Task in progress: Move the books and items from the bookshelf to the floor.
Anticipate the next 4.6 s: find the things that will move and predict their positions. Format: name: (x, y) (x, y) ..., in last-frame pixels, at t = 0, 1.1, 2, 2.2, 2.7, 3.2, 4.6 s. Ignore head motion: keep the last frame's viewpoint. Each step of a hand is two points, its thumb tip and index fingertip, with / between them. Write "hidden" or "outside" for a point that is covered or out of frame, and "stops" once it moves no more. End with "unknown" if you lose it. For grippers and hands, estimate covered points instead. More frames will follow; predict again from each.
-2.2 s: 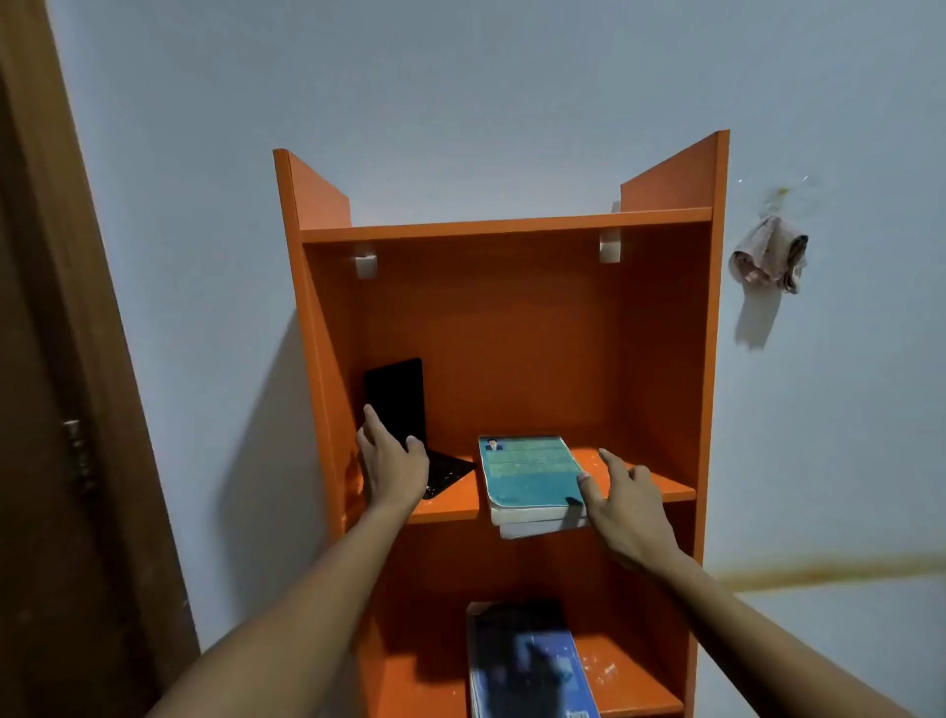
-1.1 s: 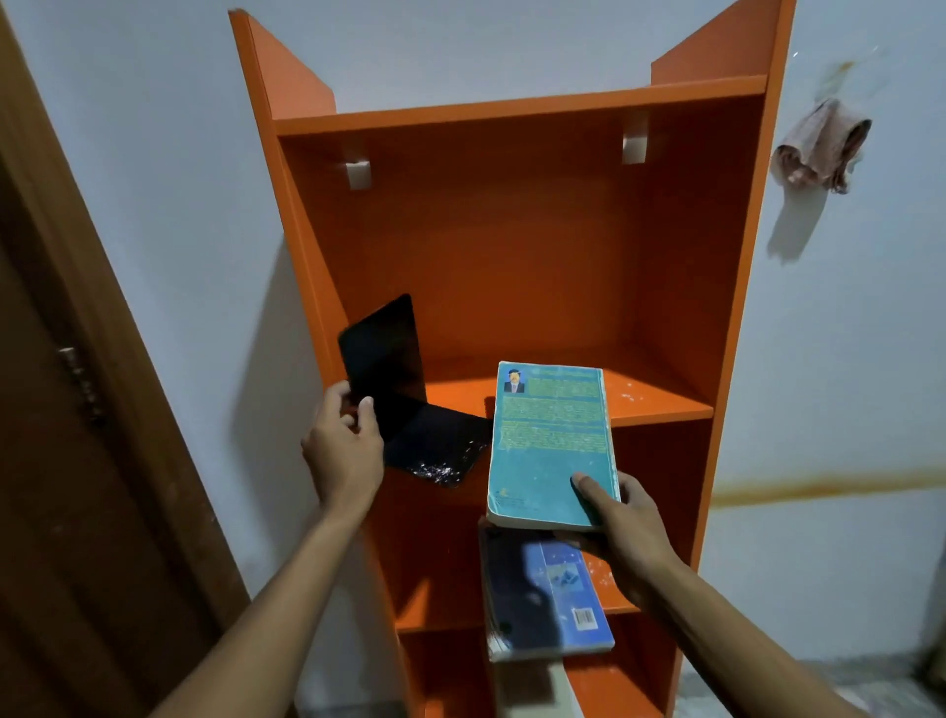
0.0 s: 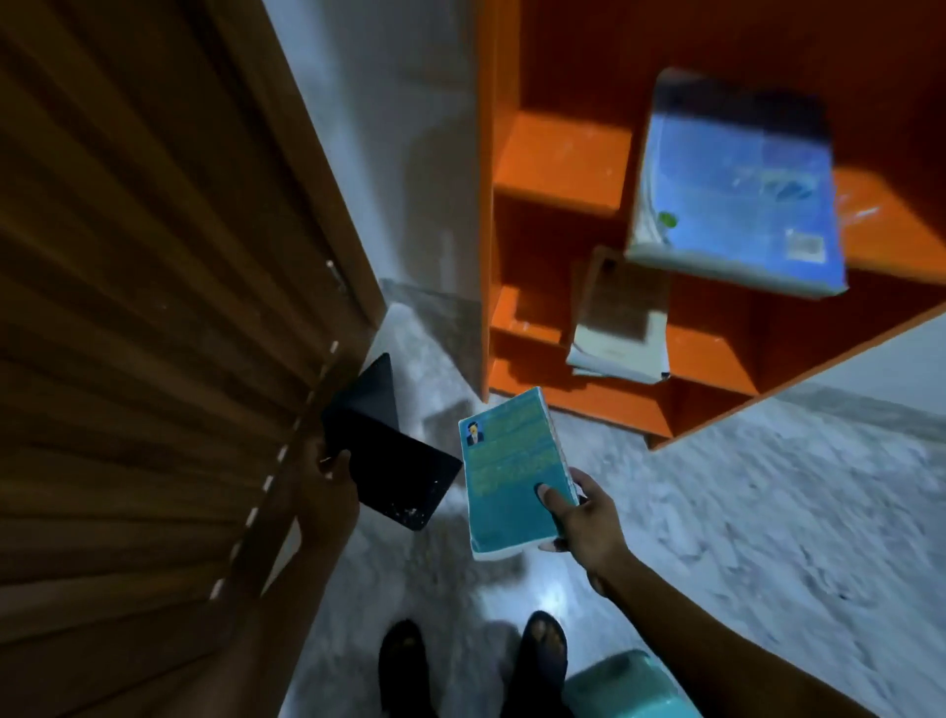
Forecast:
black metal bookend: (381, 444) (442, 484) hidden hidden hidden hidden (437, 484)
teal book: (513, 474) (506, 513) hidden hidden hidden hidden (527, 539)
large blue book: (739, 185) (739, 185) (739, 185) (739, 185) (712, 225) (672, 318) (529, 497)
thick off-white book: (621, 318) (621, 318) (621, 318) (621, 318) (612, 333) (597, 352) (495, 519)
left hand: (343, 447)/(330, 438) (420, 478)/(421, 475) (561, 344)/(535, 315) (580, 340)/(550, 319) (586, 372)/(576, 360) (582, 380)/(573, 378) (485, 521)/(485, 509)
right hand: (543, 489)/(547, 478) (519, 528)/(523, 530) (820, 363)/(821, 335) (878, 276)/(839, 270) (726, 306)/(776, 277) (680, 369)/(710, 342) (556, 497)/(558, 488)

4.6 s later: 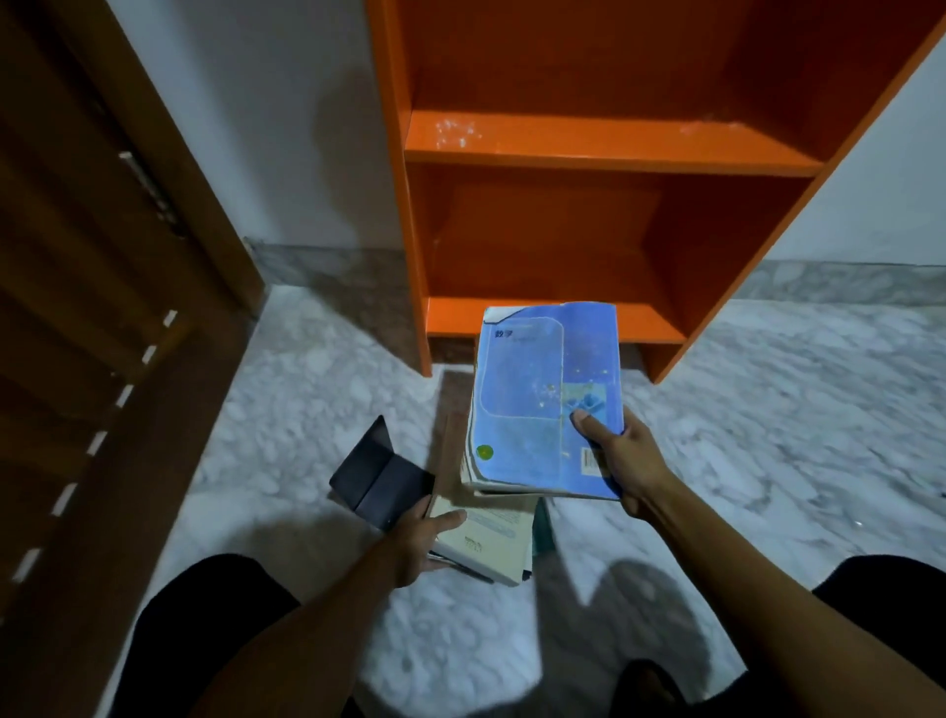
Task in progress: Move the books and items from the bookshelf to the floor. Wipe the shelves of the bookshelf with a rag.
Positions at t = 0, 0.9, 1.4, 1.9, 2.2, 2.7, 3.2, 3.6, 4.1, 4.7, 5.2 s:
large blue book: (544, 400) (473, 502) (512, 484) (512, 484) (512, 484) hidden hidden hidden hidden hidden hidden
thick off-white book: (482, 526) (529, 457) (529, 457) (529, 457) (529, 457) hidden hidden hidden hidden hidden hidden
left hand: (468, 520)/(464, 505) (417, 471)/(417, 477) (430, 448)/(404, 435) outside unknown
right hand: (580, 418)/(575, 410) (517, 525)/(533, 507) (533, 471)/(557, 448) (766, 136)/(768, 137) unknown

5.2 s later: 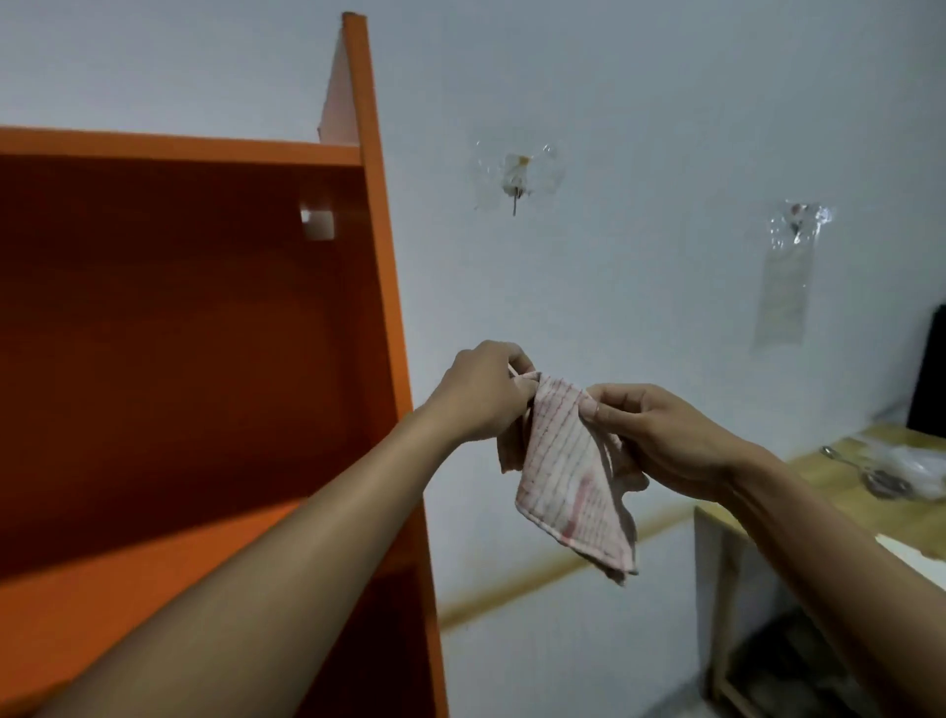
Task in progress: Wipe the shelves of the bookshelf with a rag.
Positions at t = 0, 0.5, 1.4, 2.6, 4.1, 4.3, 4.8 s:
pink striped rag: (569, 471) outside (268, 561) (301, 483) outside outside outside
left hand: (538, 373)/(535, 383) outside/(347, 702) (80, 629)/(98, 623) outside outside outside outside
right hand: (573, 404)/(568, 432) (405, 621)/(396, 646) (277, 509)/(268, 523) (291, 494)/(299, 482) outside outside outside

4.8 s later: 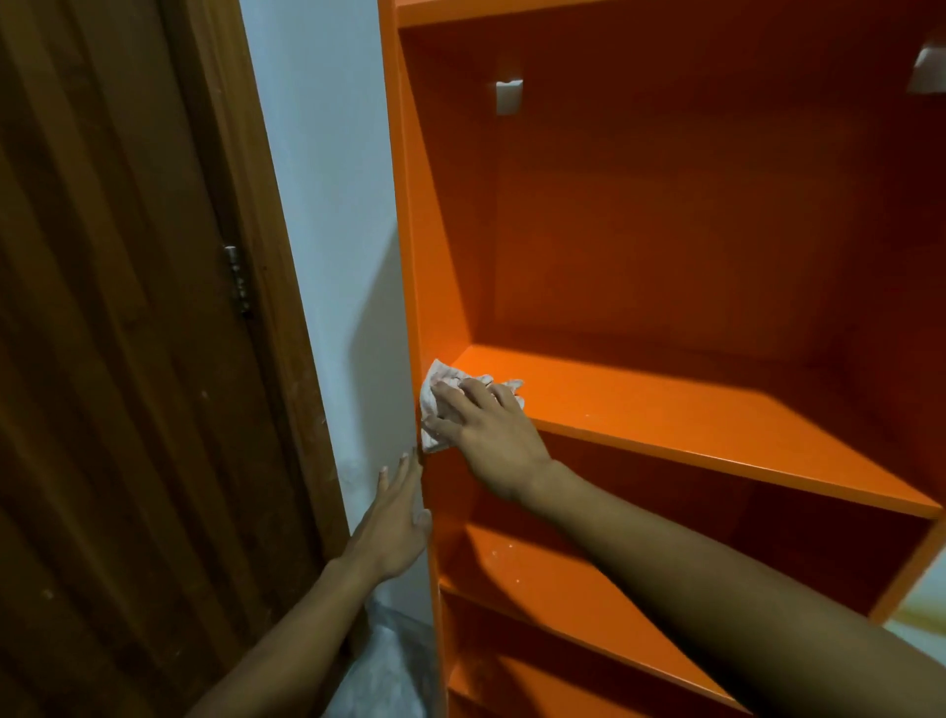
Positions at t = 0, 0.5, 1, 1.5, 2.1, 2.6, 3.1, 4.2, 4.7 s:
pink striped rag: (451, 400) (611, 434) (860, 509) (720, 626) (606, 655) (643, 592) (506, 621) (523, 517) (471, 548)
left hand: (436, 504)/(427, 442) (451, 523)/(413, 452) (503, 609)/(480, 536) (575, 663)/(546, 645) (533, 623)/(504, 609) (539, 624)/(513, 597) (466, 622)/(447, 588) (453, 589)/(434, 544) (422, 590)/(430, 540)
right hand: (462, 434)/(439, 424) (644, 479)/(591, 449) (883, 561)/(842, 506) (748, 674)/(728, 607) (627, 663)/(594, 649) (639, 594)/(644, 583) (527, 635)/(490, 607) (502, 522)/(506, 510) (453, 565)/(462, 536)

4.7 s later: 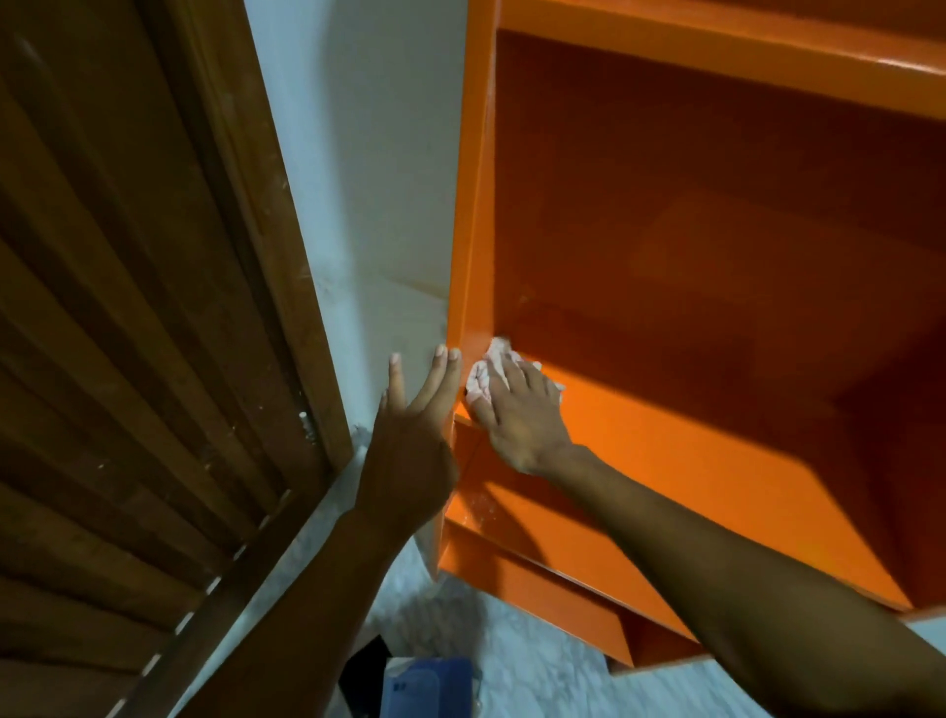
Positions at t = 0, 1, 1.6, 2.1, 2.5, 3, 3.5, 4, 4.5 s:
pink striped rag: (500, 373) (500, 450) (651, 513) (829, 591) (693, 589) (622, 584) (650, 556) (582, 547) (577, 506)
left hand: (439, 419)/(450, 353) (458, 423)/(441, 368) (539, 526)/(538, 484) (613, 630)/(606, 582) (605, 626)/(604, 582) (569, 600)/(565, 559) (550, 572)/(524, 532) (541, 569)/(523, 530) (479, 552)/(454, 514)
right hand: (476, 391)/(486, 358) (520, 484)/(500, 471) (682, 539)/(642, 516) (823, 621)/(800, 588) (701, 603)/(695, 570) (623, 606)/(612, 575) (673, 578)/(653, 544) (572, 570)/(571, 541) (591, 521)/(579, 499)

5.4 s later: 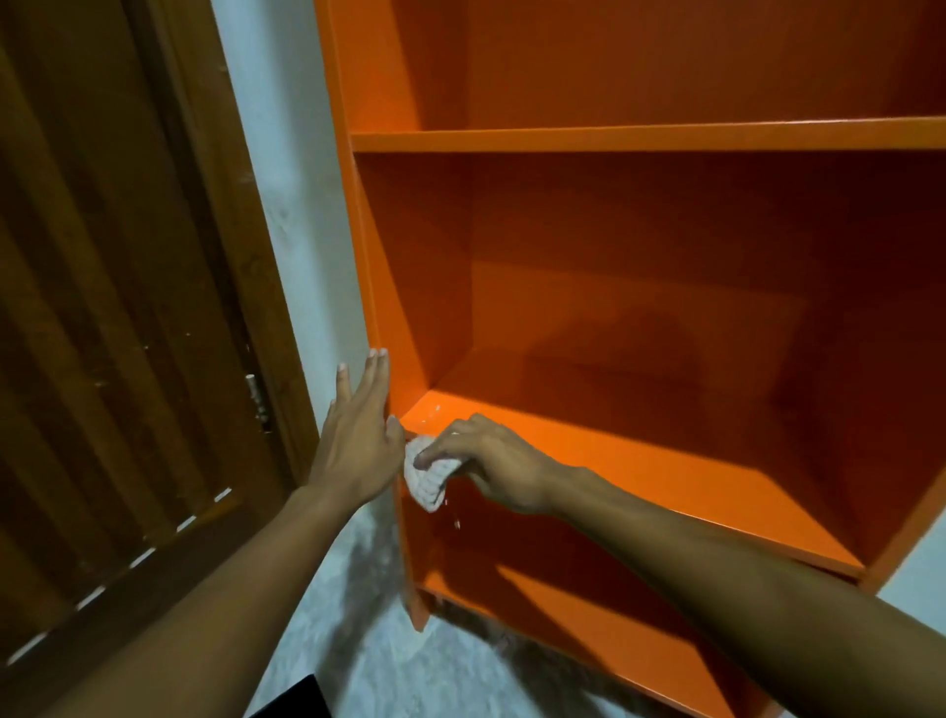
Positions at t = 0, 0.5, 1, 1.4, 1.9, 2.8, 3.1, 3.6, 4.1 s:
pink striped rag: (429, 471) (474, 370) (401, 427) (396, 448) (482, 502) (763, 650) (679, 669) (627, 626) (560, 598)
left hand: (394, 412)/(377, 346) (385, 410)/(378, 341) (374, 410)/(373, 339) (367, 408)/(372, 333) (380, 409)/(377, 339) (506, 634)/(502, 544) (514, 659)/(504, 599) (495, 630)/(479, 590) (478, 629)/(458, 611)
right hand: (461, 462)/(430, 459) (462, 375)/(459, 373) (420, 449)/(391, 444) (408, 480)/(390, 469) (503, 506)/(484, 506) (804, 685)/(759, 635) (684, 667)/(679, 648) (613, 642)/(624, 627) (581, 632)/(560, 592)

